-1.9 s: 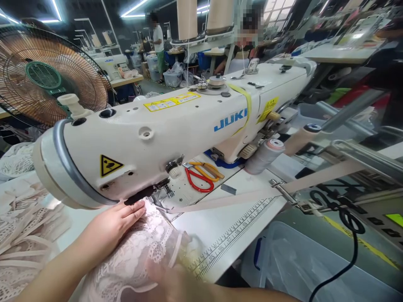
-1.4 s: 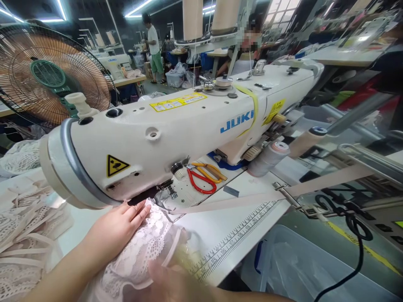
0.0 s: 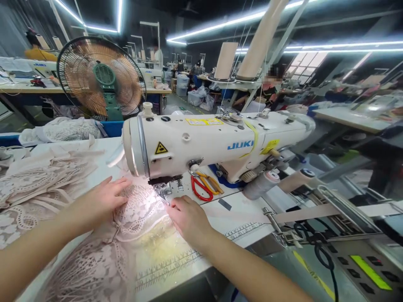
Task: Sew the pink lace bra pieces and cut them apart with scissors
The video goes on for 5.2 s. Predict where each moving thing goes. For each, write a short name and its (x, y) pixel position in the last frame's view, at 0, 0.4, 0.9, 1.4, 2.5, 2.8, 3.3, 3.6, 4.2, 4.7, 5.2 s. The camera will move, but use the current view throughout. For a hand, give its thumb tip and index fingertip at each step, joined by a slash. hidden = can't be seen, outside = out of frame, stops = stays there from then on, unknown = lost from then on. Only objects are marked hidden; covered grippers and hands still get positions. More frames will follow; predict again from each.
pink lace bra piece: (126, 231) (120, 225) (118, 220) (119, 212) (115, 191) (115, 227) (130, 208) (130, 211) (129, 216) (132, 214) (133, 213)
left hand: (120, 198)/(133, 201) (153, 241)/(166, 231) (151, 217)/(160, 224) (148, 200)/(156, 204) (129, 218)/(124, 227) (141, 190)/(133, 199) (143, 201)/(146, 199) (137, 205)/(149, 197) (144, 208)/(153, 201) (149, 205)/(153, 199) (151, 207)/(151, 206)
right hand: (177, 215)/(170, 215) (174, 222)/(176, 233) (170, 221)/(165, 221) (168, 220)/(159, 209) (166, 234)/(165, 239) (128, 276)/(128, 237) (155, 235)/(161, 243) (155, 237)/(162, 246) (158, 237)/(168, 244) (161, 231)/(171, 238) (163, 227)/(163, 235)

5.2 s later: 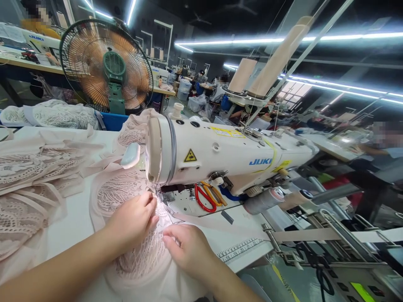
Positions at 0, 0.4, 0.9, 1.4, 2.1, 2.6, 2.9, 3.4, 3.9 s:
pink lace bra piece: (132, 220) (132, 219) (130, 216) (132, 220) (140, 221) (141, 212) (141, 213) (141, 201) (142, 201)
left hand: (153, 214)/(152, 212) (155, 210)/(152, 210) (151, 207)/(149, 201) (126, 239)/(133, 209) unknown
right hand: (166, 238)/(165, 247) (166, 235)/(174, 245) (162, 231)/(160, 234) (178, 246)/(167, 238) (179, 242)/(161, 217) (162, 230)/(155, 218) (164, 231)/(159, 218) (163, 231)/(163, 217) (195, 268)/(183, 267)

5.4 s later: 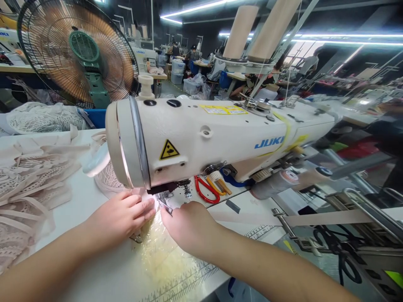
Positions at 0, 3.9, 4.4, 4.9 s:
pink lace bra piece: (117, 185) hidden hidden outside

